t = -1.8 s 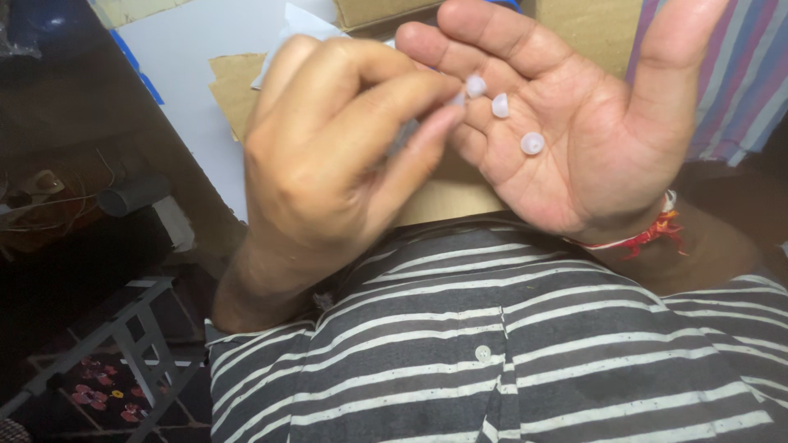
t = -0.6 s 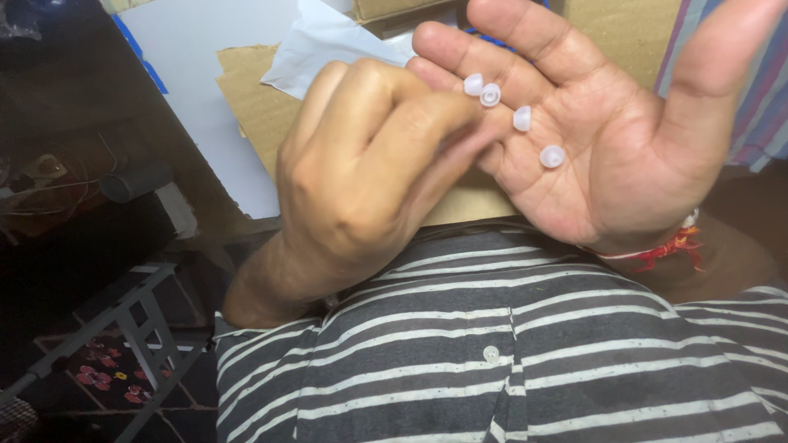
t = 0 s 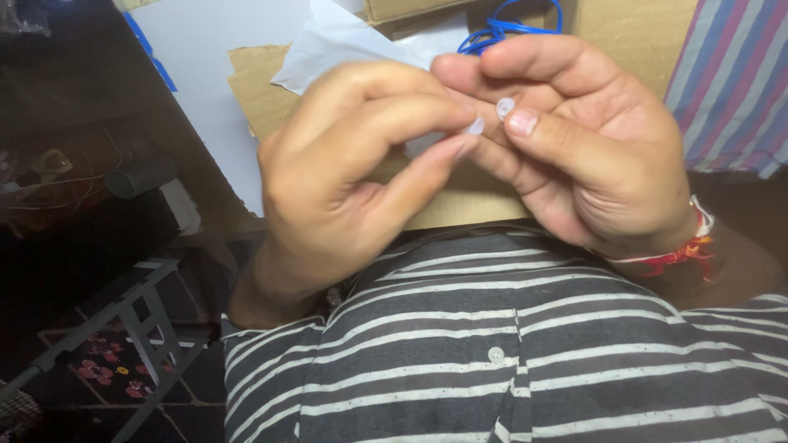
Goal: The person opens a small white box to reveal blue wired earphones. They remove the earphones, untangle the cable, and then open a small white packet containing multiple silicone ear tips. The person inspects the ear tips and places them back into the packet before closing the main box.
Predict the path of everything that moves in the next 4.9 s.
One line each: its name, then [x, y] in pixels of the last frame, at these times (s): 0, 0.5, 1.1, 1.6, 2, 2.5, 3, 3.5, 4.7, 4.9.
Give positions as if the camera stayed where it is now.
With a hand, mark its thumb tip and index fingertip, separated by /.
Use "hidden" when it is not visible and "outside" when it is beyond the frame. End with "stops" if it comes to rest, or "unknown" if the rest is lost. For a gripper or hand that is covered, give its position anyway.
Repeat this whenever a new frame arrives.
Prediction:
translucent silicone ear tip: [474, 127] [441, 142] [433, 137] [446, 145] [446, 148] [456, 154] [454, 164] hidden hidden hidden
translucent silicone ear tip: [505, 108] [508, 115] [506, 123] [503, 133] [491, 138] [481, 150] [474, 158] hidden hidden hidden
translucent silicone ear tip: hidden hidden hidden hidden [524, 116] [524, 123] [533, 95] [542, 66] [512, 92] [507, 99]
translucent silicone ear tip: hidden hidden hidden hidden [558, 140] [554, 148] [563, 149] [569, 125] [530, 76] [532, 82]
left hand: [469, 136]/[454, 115] [438, 161]/[418, 139] [437, 153]/[418, 129] [444, 165]/[436, 126] [447, 164]/[435, 125] [454, 167]/[450, 127] [461, 179]/[457, 137] [436, 156]/[436, 123] [456, 144]/[441, 115] [454, 139]/[449, 111]
right hand: [526, 111]/[503, 67] [540, 100]/[519, 99] [526, 126]/[512, 111] [520, 143]/[508, 108] [502, 148]/[495, 122] [495, 156]/[494, 127] [487, 158]/[490, 131] [639, 2]/[556, 56] [532, 84]/[487, 43] [526, 97]/[492, 55]

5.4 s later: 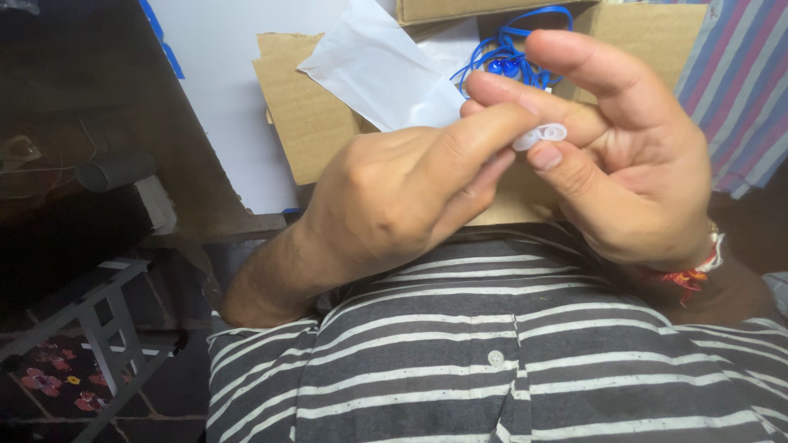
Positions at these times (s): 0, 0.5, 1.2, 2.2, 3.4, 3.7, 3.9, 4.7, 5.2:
translucent silicone ear tip: [527, 139] [523, 134] [545, 147] [544, 145] [528, 154] [534, 151] [531, 150] [529, 156] [540, 156]
translucent silicone ear tip: [552, 132] [553, 119] [580, 136] [580, 139] [566, 140] [562, 141] [561, 146] hidden hidden
left hand: [499, 158]/[511, 118] [507, 157]/[510, 120] [481, 165]/[507, 150] [485, 179]/[511, 155] [512, 167]/[510, 142] [503, 153]/[514, 140] [507, 166]/[508, 142] [510, 170]/[515, 140] [519, 166]/[522, 135]
right hand: [544, 143]/[546, 42] [543, 133]/[554, 93] [568, 142]/[592, 110] [566, 150]/[592, 115] [535, 158]/[547, 132] [543, 153]/[550, 126] [539, 154]/[550, 125] [539, 164]/[553, 136] [548, 160]/[562, 129]

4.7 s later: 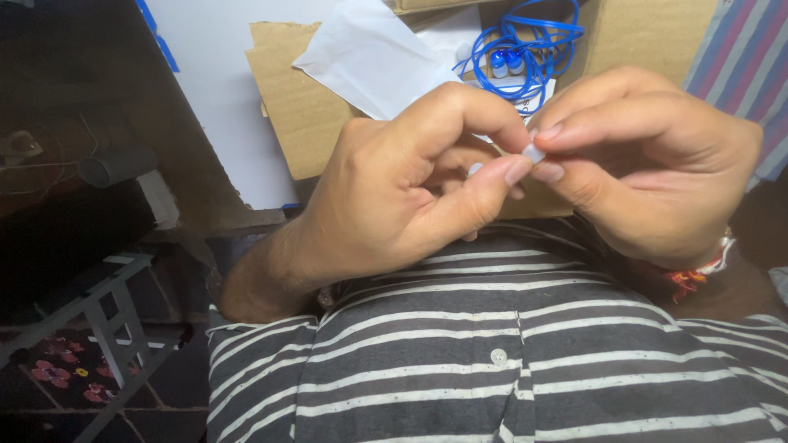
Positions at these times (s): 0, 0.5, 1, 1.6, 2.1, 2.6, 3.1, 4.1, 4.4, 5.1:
translucent silicone ear tip: [475, 170] [486, 170] [483, 167] [495, 164] [487, 169] [491, 167] [488, 169] hidden hidden [487, 180]
translucent silicone ear tip: [533, 154] [546, 153] [547, 164] [556, 157] [552, 159] [545, 161] [555, 157] [557, 175] [564, 183] [540, 173]
left hand: [514, 169]/[520, 137] [524, 164]/[527, 132] [521, 166]/[526, 138] [538, 169]/[540, 139] [534, 161]/[532, 142] [537, 159]/[529, 141] [531, 160]/[529, 144] [532, 195]/[555, 160] [531, 191]/[541, 156] [528, 171]/[528, 146]
right hand: [544, 161]/[558, 132] [553, 157]/[568, 125] [553, 168]/[569, 138] [561, 162]/[572, 131] [565, 153]/[568, 132] [553, 161]/[566, 129] [570, 151]/[573, 126] [576, 183]/[573, 156] [584, 189]/[583, 161] [565, 183]/[563, 153]

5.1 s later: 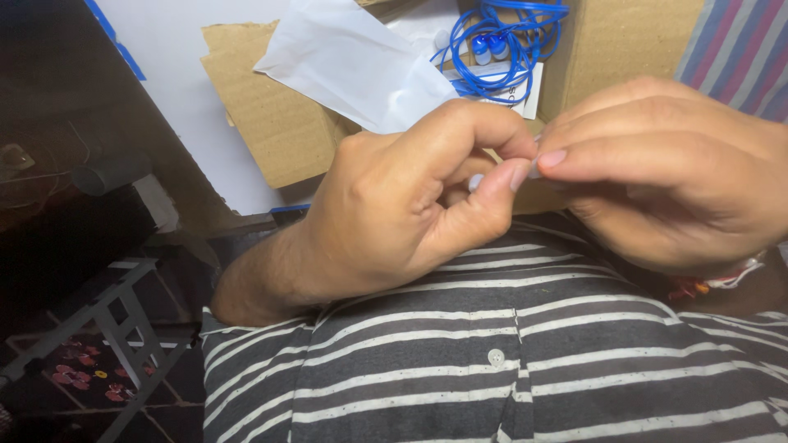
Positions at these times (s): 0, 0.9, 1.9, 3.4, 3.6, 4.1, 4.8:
translucent silicone ear tip: [475, 182] [478, 180] [527, 157] hidden [497, 172] [448, 169] hidden
translucent silicone ear tip: [534, 170] [548, 161] [581, 154] [581, 128] [574, 137] [556, 160] [639, 113]
translucent silicone ear tip: hidden [618, 154] hidden hidden hidden hidden [620, 122]
left hand: [519, 170]/[518, 143] [530, 178]/[535, 135] [501, 172]/[521, 135] [395, 159]/[398, 115] [473, 187]/[491, 148] [471, 187]/[476, 152] [353, 142]/[332, 121]
right hand: [563, 176]/[559, 146] [576, 175]/[590, 122] [579, 156]/[578, 122] [575, 147]/[584, 105] [500, 181]/[533, 149] [549, 146]/[548, 125] [649, 117]/[640, 104]

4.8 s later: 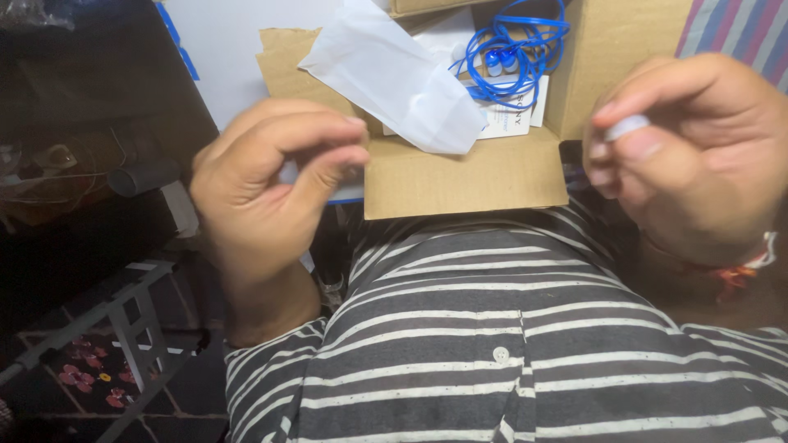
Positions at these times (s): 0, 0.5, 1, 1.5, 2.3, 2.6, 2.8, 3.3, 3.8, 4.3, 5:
translucent silicone ear tip: hidden hidden hidden hidden hidden hidden hidden hidden [575, 121] [567, 121] [533, 93]
translucent silicone ear tip: [629, 126] [660, 117] [666, 135] [655, 139] [575, 102] [568, 105] [586, 112] [564, 122] [600, 86] [584, 77] [556, 71]
translucent silicone ear tip: [612, 134] [639, 127] [644, 146] [634, 148] [556, 108] [549, 109] [567, 110] hidden hidden hidden hidden
small white packet: [392, 79] [392, 79] [392, 79] [392, 79] [392, 79] [392, 79] [392, 79] [392, 79] [392, 79] [402, 61] [390, 63]
left hand: [369, 143]/[352, 123] [365, 115]/[333, 100] [454, 89]/[450, 79] [454, 73]/[451, 72] [548, 185]/[566, 139] [530, 166]/[555, 132] [556, 155]/[569, 118] [559, 143]/[538, 128] [524, 165]/[479, 126] [468, 126]/[439, 133] [418, 110]/[407, 112]
right hand: [638, 129]/[630, 118] [682, 124]/[651, 122] [684, 139]/[654, 124] [667, 141]/[647, 138] [582, 109]/[561, 97] [575, 112]/[556, 103] [585, 122]/[577, 96] [559, 119]/[571, 97] [603, 97]/[601, 67] [588, 84]/[569, 80] [576, 71]/[542, 80]

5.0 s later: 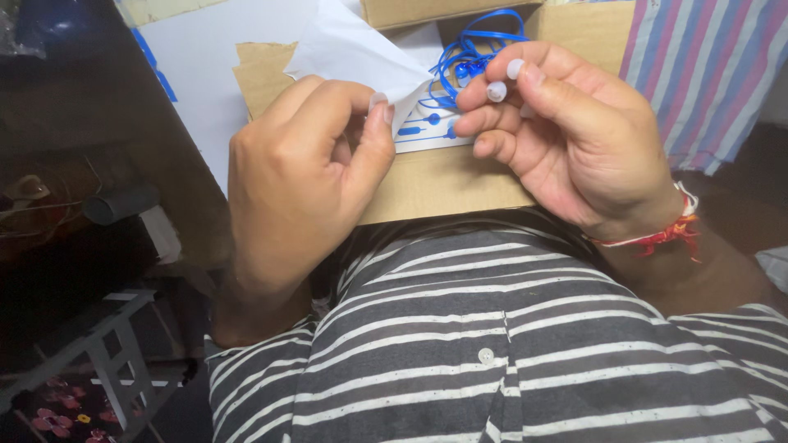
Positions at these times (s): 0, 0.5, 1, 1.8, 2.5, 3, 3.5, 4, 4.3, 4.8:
translucent silicone ear tip: [496, 91] [506, 88] [485, 93] [488, 97] [496, 100] [494, 109] [492, 112] [501, 99] [499, 94] [503, 103]
translucent silicone ear tip: hidden hidden [506, 99] [511, 104] [519, 109] [521, 138] [523, 146] [529, 134] [525, 97] [519, 107]
translucent silicone ear tip: [516, 69] [531, 86] [546, 103] [553, 110] [567, 117] [567, 122] [560, 108] [558, 89] [558, 91] [550, 101]
translucent silicone ear tip: hidden hidden [534, 117] [536, 120] [550, 124] [548, 130] [545, 123] [553, 126] [548, 121] [549, 119]
small white packet: [355, 62] [355, 66] [354, 66] [363, 44] [370, 47] [371, 47] [365, 51] [366, 52] [369, 42] [365, 30]
left hand: [387, 109]/[377, 111] [385, 117]/[373, 120] [383, 112]/[372, 118] [378, 111]/[370, 108] [382, 113]/[373, 110] [384, 114]/[374, 111] [382, 117]/[373, 114] [386, 116]/[374, 116] [379, 115]/[381, 91] [378, 102]/[371, 70]
right hand: [534, 69]/[504, 78] [540, 81]/[495, 58] [565, 71]/[481, 51] [546, 120]/[491, 50] [557, 124]/[508, 54] [550, 137]/[502, 68] [555, 121]/[495, 70] [569, 87]/[502, 64] [550, 121]/[501, 55] [561, 111]/[506, 74]

